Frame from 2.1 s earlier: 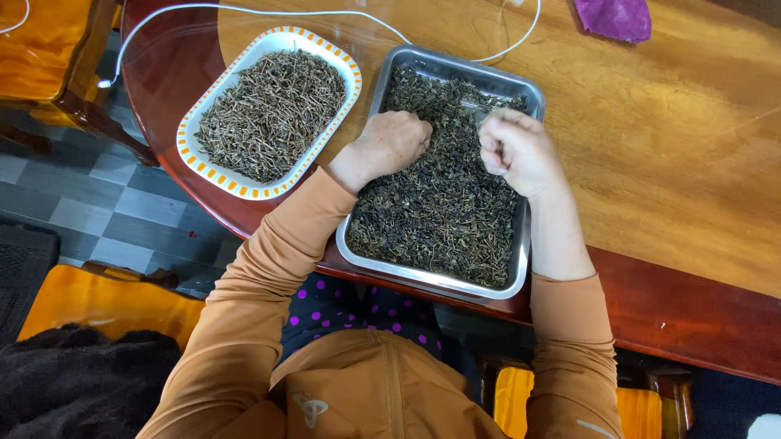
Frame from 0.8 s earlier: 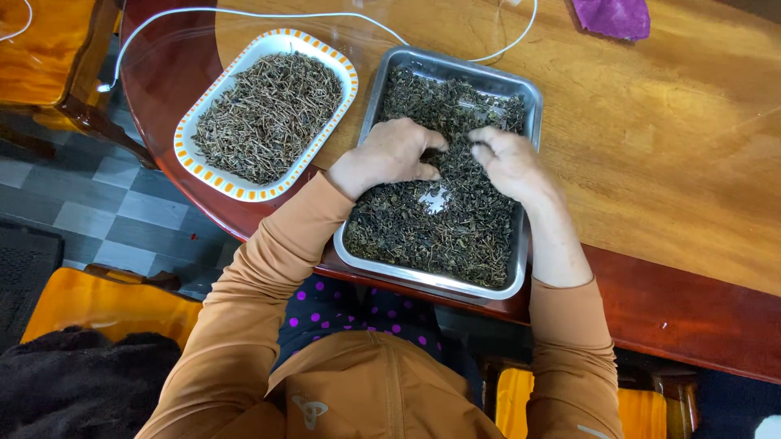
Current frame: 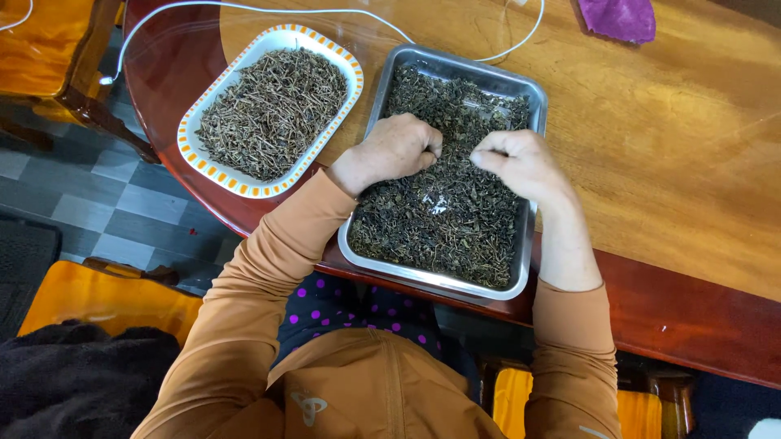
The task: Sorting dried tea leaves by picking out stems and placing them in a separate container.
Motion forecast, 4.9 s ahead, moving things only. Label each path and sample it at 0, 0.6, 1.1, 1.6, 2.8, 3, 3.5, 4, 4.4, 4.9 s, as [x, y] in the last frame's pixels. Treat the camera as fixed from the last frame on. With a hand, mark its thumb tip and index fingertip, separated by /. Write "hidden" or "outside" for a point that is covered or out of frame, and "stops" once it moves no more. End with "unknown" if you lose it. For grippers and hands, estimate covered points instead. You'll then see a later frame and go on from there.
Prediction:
left hand: [432, 158]/[435, 157] [426, 140]/[433, 137] [431, 155]/[436, 155] [430, 159]/[431, 157] [443, 116]/[443, 119] [441, 132]/[443, 127] [444, 144]/[444, 142] [444, 145]/[443, 143] [452, 130]/[451, 135] [449, 108]/[442, 114]
right hand: [478, 154]/[474, 157] [460, 163]/[458, 161] [484, 154]/[477, 150] [473, 157]/[466, 157] [453, 168]/[439, 151] [460, 161]/[455, 158] [477, 147]/[472, 142] [476, 152]/[470, 149] [499, 125]/[498, 128] [522, 108]/[520, 127]

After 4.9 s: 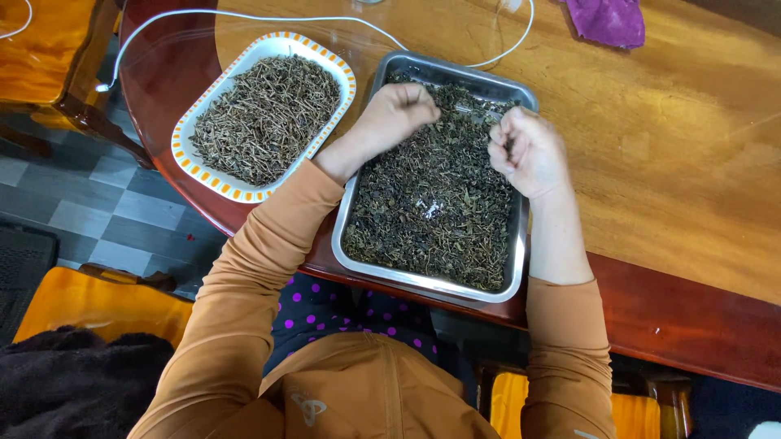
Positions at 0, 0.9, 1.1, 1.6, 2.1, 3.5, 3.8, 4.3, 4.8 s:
left hand: [439, 114]/[432, 119] [421, 150]/[426, 149] [421, 145]/[424, 140] [422, 156]/[423, 155] [419, 156]/[416, 158] [363, 74]/[360, 73] [290, 45]/[284, 50] [267, 105]/[259, 73] [274, 172]/[228, 117]
right hand: [509, 114]/[508, 132] [452, 146]/[450, 160] [437, 183]/[434, 178] [488, 139]/[483, 136] [485, 135]/[481, 129] [453, 139]/[458, 137] [349, 71]/[345, 67] [394, 103]/[389, 85] [514, 122]/[520, 104]

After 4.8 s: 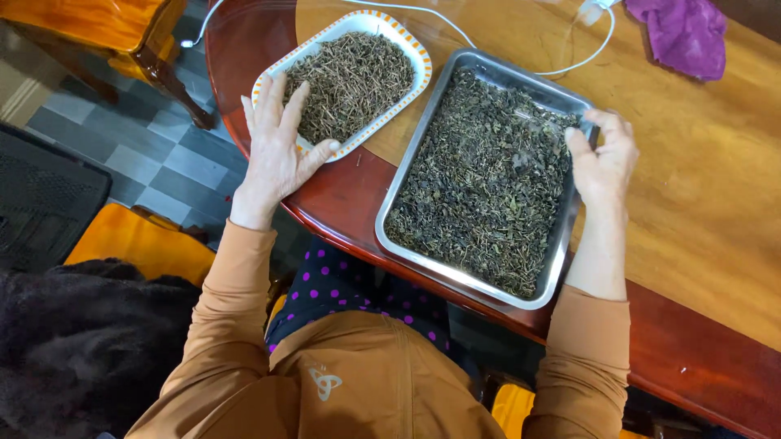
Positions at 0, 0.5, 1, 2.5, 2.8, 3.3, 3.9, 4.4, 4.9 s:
white dish with orange-striped rim: [343, 88] [347, 68] stops
left hand: [336, 144]/[304, 86] [293, 129]/[265, 87] [292, 241]/[323, 246] [235, 29]/[284, 26] [425, 48]/[425, 9] [497, 116]/[503, 111] [485, 139]/[492, 133] [500, 125]/[500, 121] [483, 145]/[495, 135]
right hand: [574, 133]/[583, 115] [519, 141]/[538, 114] [335, 156]/[380, 118] [582, 120]/[565, 114] [552, 143]/[549, 137] [513, 153]/[511, 149] [521, 156]/[516, 154] [546, 135]/[554, 128] [504, 158]/[505, 148]

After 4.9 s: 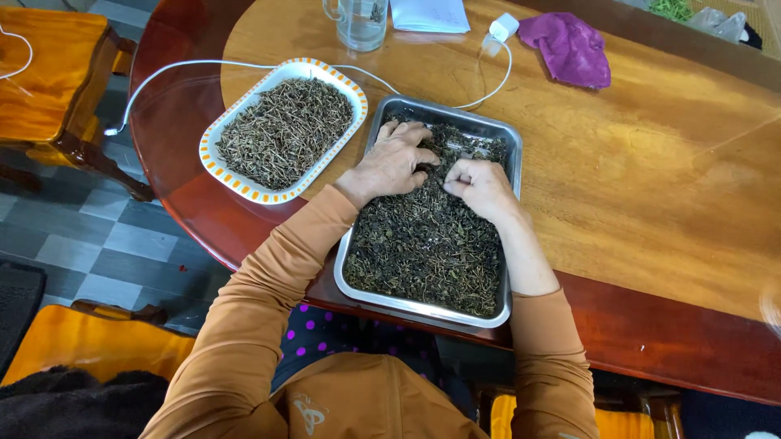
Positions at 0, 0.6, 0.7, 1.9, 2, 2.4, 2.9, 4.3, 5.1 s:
white dish with orange-striped rim: [283, 130] [283, 130] [283, 130] [283, 130] [283, 130] [291, 130] [300, 145] [282, 156] [282, 156]
left hand: [425, 177]/[433, 166] [429, 166]/[429, 164] [428, 166]/[427, 165] [406, 141]/[397, 129] [347, 149]/[332, 127] [289, 206]/[290, 185] [299, 218]/[310, 205] [438, 226]/[436, 224] [432, 183]/[439, 180]
right hand: [446, 185]/[445, 177] [447, 195]/[446, 192] [451, 187]/[451, 184] [471, 187]/[471, 182] [472, 194]/[473, 187] [460, 209]/[460, 198] [473, 186]/[472, 181] [451, 196]/[453, 192] [461, 192]/[461, 186]

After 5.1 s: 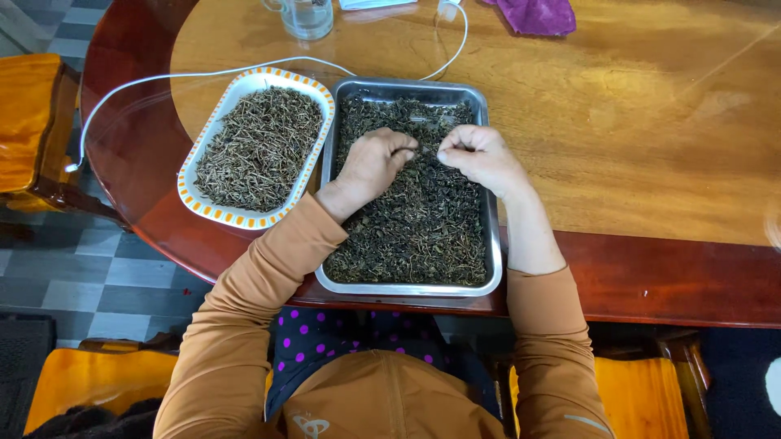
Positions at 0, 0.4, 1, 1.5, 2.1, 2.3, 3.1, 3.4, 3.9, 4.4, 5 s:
left hand: [411, 152]/[417, 148] [403, 141]/[415, 134] [397, 127]/[405, 116] [433, 174]/[438, 168] [410, 185]/[425, 177] [399, 155]/[403, 148] [407, 168]/[405, 167] [410, 159]/[411, 157] [394, 134]/[399, 130] [429, 163]/[431, 155] [423, 159]/[421, 152]
right hand: [439, 153]/[438, 147] [419, 171]/[415, 166] [441, 190]/[446, 187] [433, 178]/[443, 166] [450, 154]/[450, 150] [440, 164]/[437, 160] [425, 207]/[430, 205] [430, 179]/[430, 176] [441, 158]/[446, 157] [424, 176]/[434, 171] [422, 168]/[430, 170]

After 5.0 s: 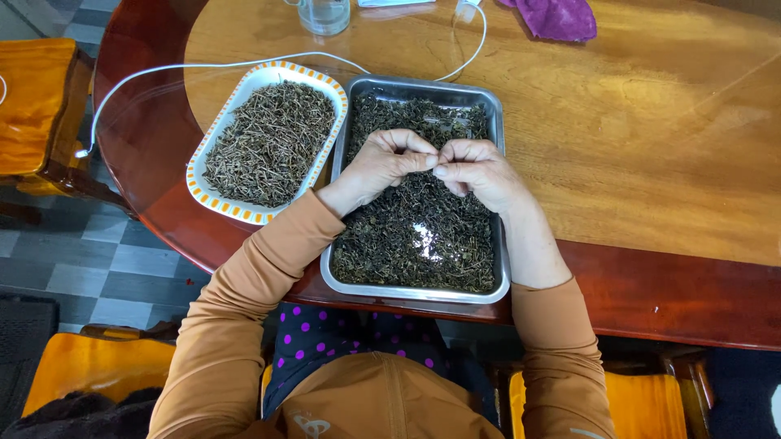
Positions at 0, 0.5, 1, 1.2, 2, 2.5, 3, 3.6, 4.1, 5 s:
left hand: [437, 161]/[435, 154] [425, 188]/[423, 179] [429, 168]/[434, 166] [430, 159]/[433, 154] [425, 144]/[428, 141] [416, 161]/[418, 157] [408, 196]/[415, 192] [415, 209]/[421, 195] [428, 175]/[431, 174] [426, 143]/[427, 147]
right hand: [435, 169]/[443, 172] [462, 142]/[460, 141] [469, 145]/[466, 131] [451, 158]/[450, 154] [452, 146]/[446, 154] [458, 133]/[458, 147] [432, 182]/[427, 180] [435, 173]/[433, 167] [440, 164]/[437, 159] [443, 156]/[441, 168]

